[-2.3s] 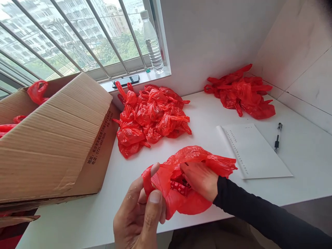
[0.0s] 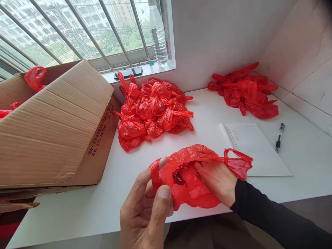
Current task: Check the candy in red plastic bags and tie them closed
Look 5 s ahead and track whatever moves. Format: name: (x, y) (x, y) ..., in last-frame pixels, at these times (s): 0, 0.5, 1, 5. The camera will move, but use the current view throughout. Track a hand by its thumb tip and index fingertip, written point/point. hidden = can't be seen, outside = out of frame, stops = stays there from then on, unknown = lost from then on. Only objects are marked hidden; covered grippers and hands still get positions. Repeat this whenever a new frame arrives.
right hand: (204, 171)/(199, 172) (195, 169)/(193, 171) (192, 163)/(191, 169) (188, 185)/(181, 177)

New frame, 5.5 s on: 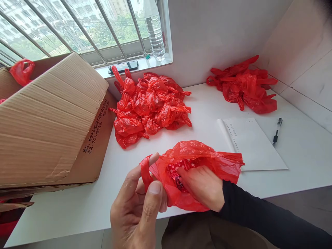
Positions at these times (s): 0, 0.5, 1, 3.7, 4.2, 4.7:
red plastic bag of candy: (190, 174) (189, 176) (190, 175) (173, 108) (170, 126) (168, 138)
left hand: (156, 178)/(157, 158) (156, 180)/(156, 159) (156, 178)/(156, 157) (122, 111)/(119, 107) unknown
right hand: (190, 181)/(184, 178) (186, 184)/(182, 180) (182, 181)/(179, 177) unknown

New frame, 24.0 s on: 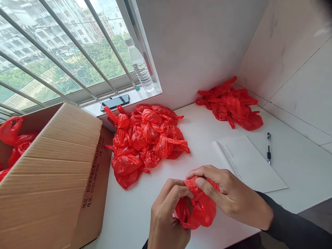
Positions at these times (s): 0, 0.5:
left hand: (184, 203)/(195, 202) (185, 200)/(193, 186)
right hand: (197, 180)/(186, 180) (196, 186)/(194, 189)

